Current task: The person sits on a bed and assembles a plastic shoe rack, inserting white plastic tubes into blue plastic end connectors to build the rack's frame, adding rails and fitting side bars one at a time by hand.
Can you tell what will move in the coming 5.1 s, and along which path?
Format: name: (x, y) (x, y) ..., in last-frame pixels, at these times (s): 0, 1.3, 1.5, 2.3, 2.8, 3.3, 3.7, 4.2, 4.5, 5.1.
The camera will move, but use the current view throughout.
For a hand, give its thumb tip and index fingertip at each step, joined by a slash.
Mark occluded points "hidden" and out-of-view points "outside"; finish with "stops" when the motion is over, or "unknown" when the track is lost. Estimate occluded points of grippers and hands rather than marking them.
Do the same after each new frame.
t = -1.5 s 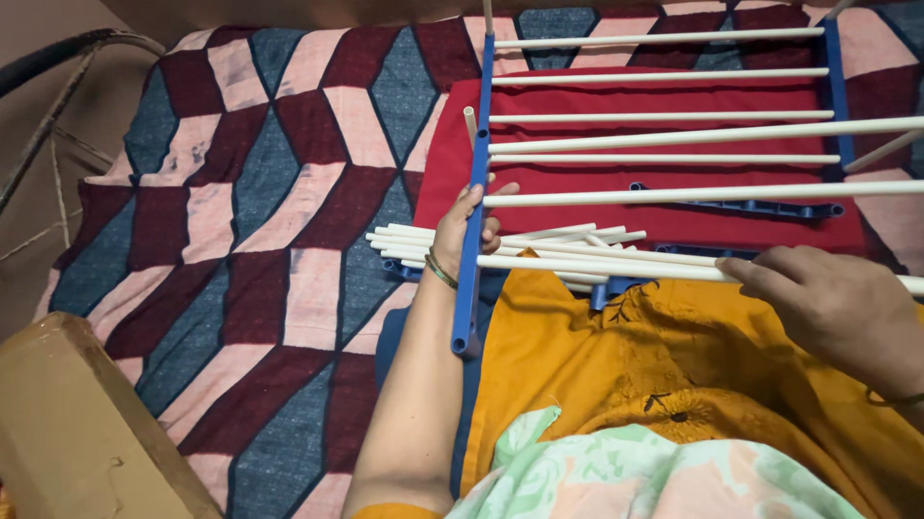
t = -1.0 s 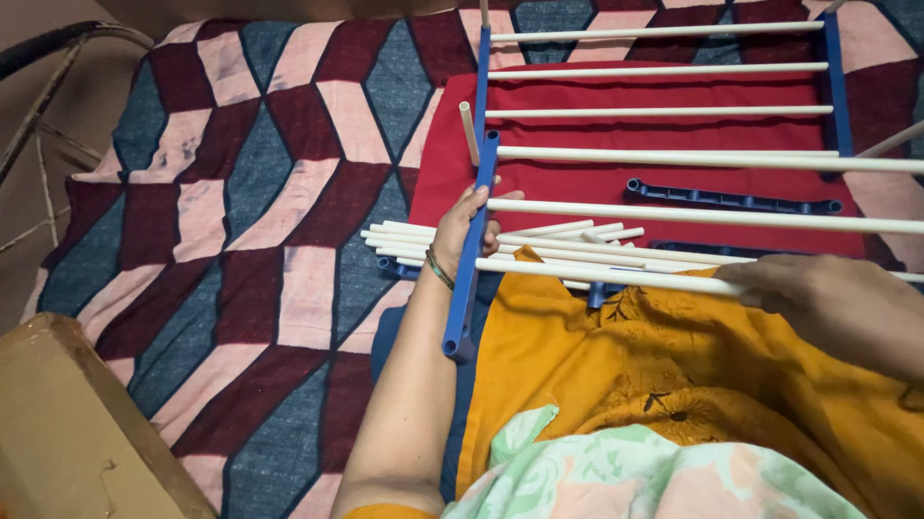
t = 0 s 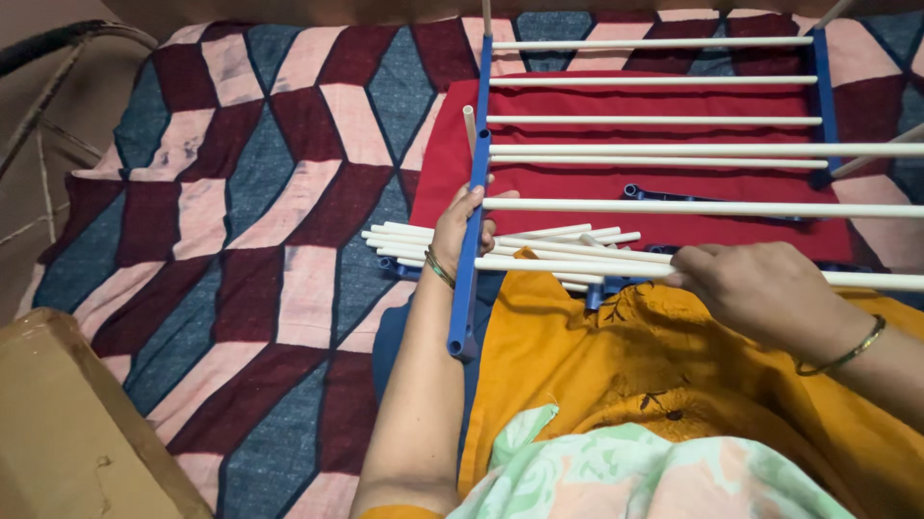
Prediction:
blue end connector with white tubes attached: (650, 208) (654, 175) (628, 165) (606, 152) (603, 147) (603, 147) (599, 147) (607, 155) (602, 168) (635, 176)
white plastic tube: hidden (784, 273) (784, 273) (734, 271) (700, 296) (693, 300) (691, 300) (691, 303) (687, 322) (708, 325)
left hand: (473, 187)/(488, 180) (446, 184)/(453, 175) (442, 178)/(454, 163) (455, 157)/(472, 144) (449, 159)/(466, 146) (452, 155)/(469, 140) (454, 154)/(471, 138) (462, 158)/(478, 143) (465, 161)/(480, 143) (465, 165)/(478, 145)
right hand: (671, 281)/(695, 271) (671, 313)/(662, 285) (651, 304)/(648, 282) (651, 273)/(644, 254) (687, 318)/(627, 289) (678, 315)/(606, 285) (684, 317)/(611, 287) (680, 315)/(609, 289) (682, 350)/(614, 303) (629, 338)/(594, 312)

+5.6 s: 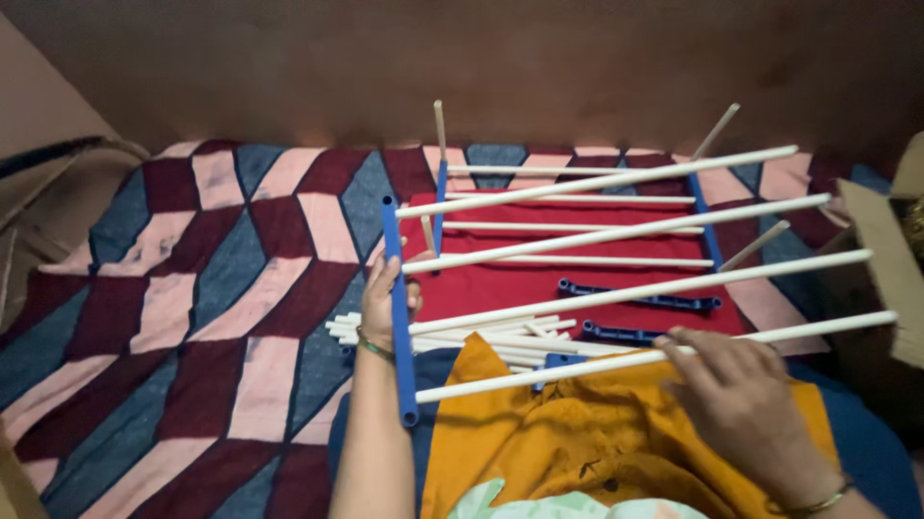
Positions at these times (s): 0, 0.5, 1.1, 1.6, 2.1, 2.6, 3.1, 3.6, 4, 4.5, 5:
blue end connector with white tubes attached: (592, 267) (566, 265) (614, 247) (637, 259) (627, 189) (808, 2) (610, 175) (562, 255) stops
white plastic tube: (657, 355) (583, 381) (632, 400) (615, 415) (568, 347) (591, 65) (517, 191) (495, 265) stops
left hand: (391, 258)/(401, 239) (340, 172)/(359, 152) (336, 38)/(365, 21) (398, 4)/outside outside (364, 166)/(432, 147) (518, 320)/(511, 283) (500, 337)/(493, 309) (501, 323)/(494, 297) (500, 330)/(496, 311) (499, 331)/(495, 315)
right hand: (667, 384)/(665, 337) (809, 239)/(853, 146) (825, 207)/(811, 196) (832, 207)/(807, 210) (866, 191)/(834, 206) outside/(896, 133) (700, 247)/(679, 252) (641, 283)/(626, 288) (629, 281)/(618, 286) (637, 290)/(629, 307) (646, 322)/(644, 302)

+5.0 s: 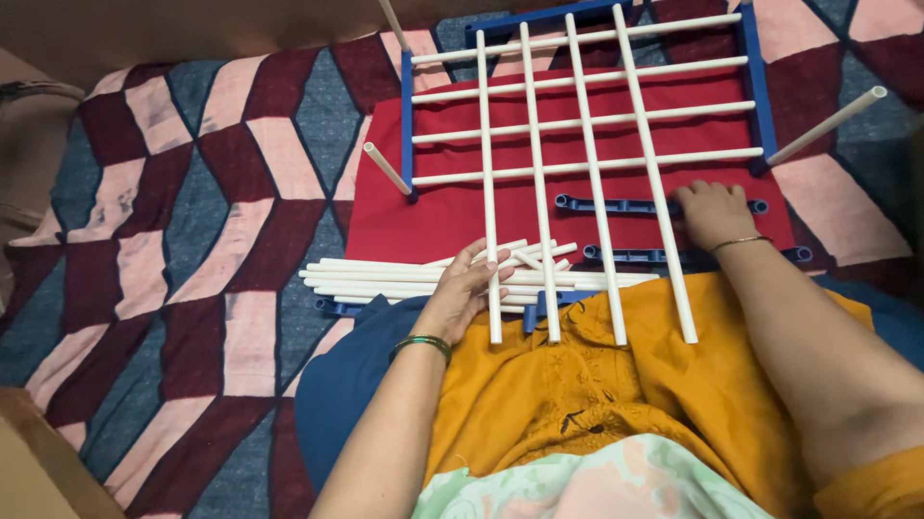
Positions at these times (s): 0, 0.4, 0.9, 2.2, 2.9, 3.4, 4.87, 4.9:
blue plastic end connector: (660, 206) (721, 207) (801, 242) (663, 344) (648, 352) (616, 357) (535, 377) (532, 373)
left hand: (492, 263)/(491, 241) (493, 258)/(492, 238) (494, 257)/(502, 253) (501, 260)/(509, 265) (482, 264)/(505, 252) (499, 284)/(512, 261) (527, 289)/(546, 284) (529, 290)/(547, 285)
right hand: (679, 223)/(678, 198) (738, 196)/(733, 199) (813, 218)/(793, 214) (638, 278)/(634, 280) (598, 300)/(589, 297) (594, 314)/(587, 310) (571, 352)/(547, 335) (571, 351)/(547, 335)

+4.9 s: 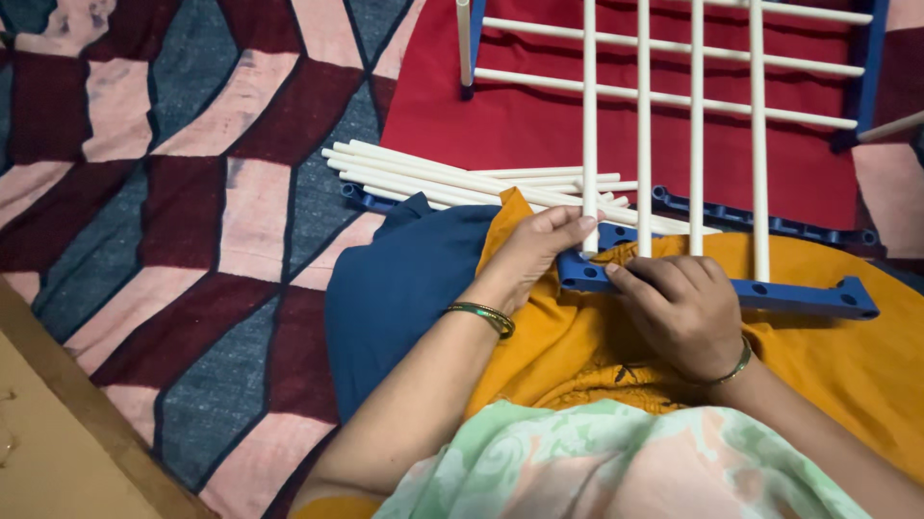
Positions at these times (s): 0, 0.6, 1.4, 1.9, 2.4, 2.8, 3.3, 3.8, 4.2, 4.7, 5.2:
blue end connector with white tubes attached: (670, 94) (672, 104) (670, 98) (671, 91) (670, 91) (669, 91) (669, 88) (664, 78) (655, 68) (644, 86) (650, 93)
white plastic tube: (589, 94) (594, 104) (592, 101) (592, 93) (591, 92) (588, 92) (585, 86) (575, 68) (566, 56) (557, 72) (557, 82)
blue plastic end connector: (718, 290) (726, 281) (732, 272) (727, 271) (726, 265) (723, 264) (708, 266) (673, 269) (665, 267) (669, 272) (676, 284)
left hand: (590, 219)/(604, 219) (598, 234)/(608, 230) (595, 231)/(604, 231) (594, 231)/(605, 233) (591, 220)/(604, 233) (589, 207)/(600, 236) (581, 207)/(592, 233) (555, 212)/(559, 224) (601, 189)/(592, 174) (602, 224)/(589, 206) (619, 237)/(607, 208)
right hand: (630, 290)/(614, 268) (639, 287)/(621, 255) (639, 285)/(621, 245) (630, 281)/(621, 245) (631, 275)/(616, 238) (619, 274)/(619, 239) (611, 279)/(619, 236) (667, 278)/(659, 258) (649, 273)/(643, 255) (640, 282)/(641, 260) (642, 294)/(648, 274)

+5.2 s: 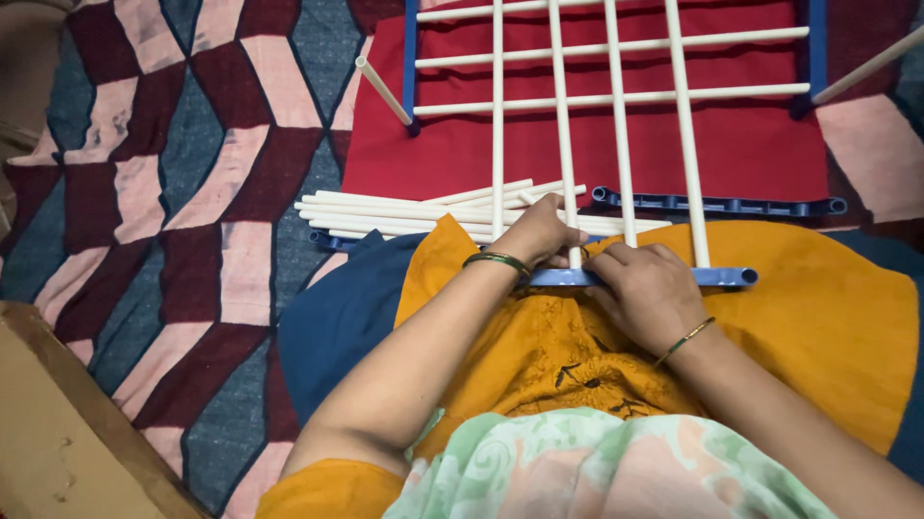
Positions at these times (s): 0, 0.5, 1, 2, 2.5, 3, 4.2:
blue end connector with white tubes attached: (589, 94) (593, 101) (592, 98) (591, 91) (590, 85) (591, 86) (603, 71)
white plastic tube: (498, 101) (497, 106) (498, 104) (500, 98) (502, 94) (503, 92) (523, 92)
blue plastic end connector: (624, 277) (626, 278) (632, 276) (622, 276) (633, 270) (632, 270) (657, 257)
left hand: (585, 236)/(575, 209) (595, 233)/(578, 207) (590, 229)/(574, 203) (480, 177)/(475, 169) (519, 245)/(521, 266) (513, 238)/(522, 260) (552, 252)/(552, 265)
right hand: (593, 291)/(594, 271) (593, 294)/(600, 271) (588, 295)/(599, 268) (588, 294)/(595, 270) (595, 287)/(600, 266) (595, 286)/(597, 262) (536, 182)/(523, 187)

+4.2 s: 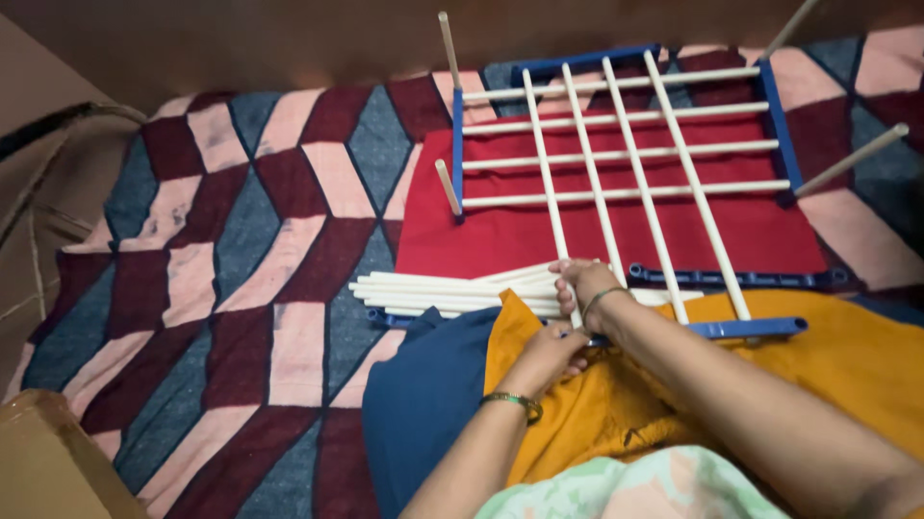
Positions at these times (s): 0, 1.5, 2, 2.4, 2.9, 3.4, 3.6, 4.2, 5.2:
blue end connector with white tubes attached: (618, 176) (630, 179) (624, 177) (615, 181) (596, 180) (593, 193) (592, 194) (594, 195) (594, 186)
white plastic tube: (550, 192) (564, 185) (552, 180) (544, 185) (529, 185) stops
blue plastic end connector: (686, 332) (678, 327) (671, 338) (651, 334) (655, 330) (656, 355) (631, 359) (629, 348) (644, 346)
left hand: (586, 330)/(585, 343) (610, 361)/(601, 350) (580, 325)/(582, 336) (560, 325)/(560, 333) (580, 357)/(567, 321) (676, 361)/(701, 337) (671, 366)/(674, 341) (658, 352)/(676, 329) (678, 343)/(672, 323)
right hand: (564, 267)/(552, 271) (574, 245)/(563, 251) (593, 272)/(589, 261) (713, 265)/(715, 253) (685, 281)/(687, 278) (687, 285)/(686, 283) stops

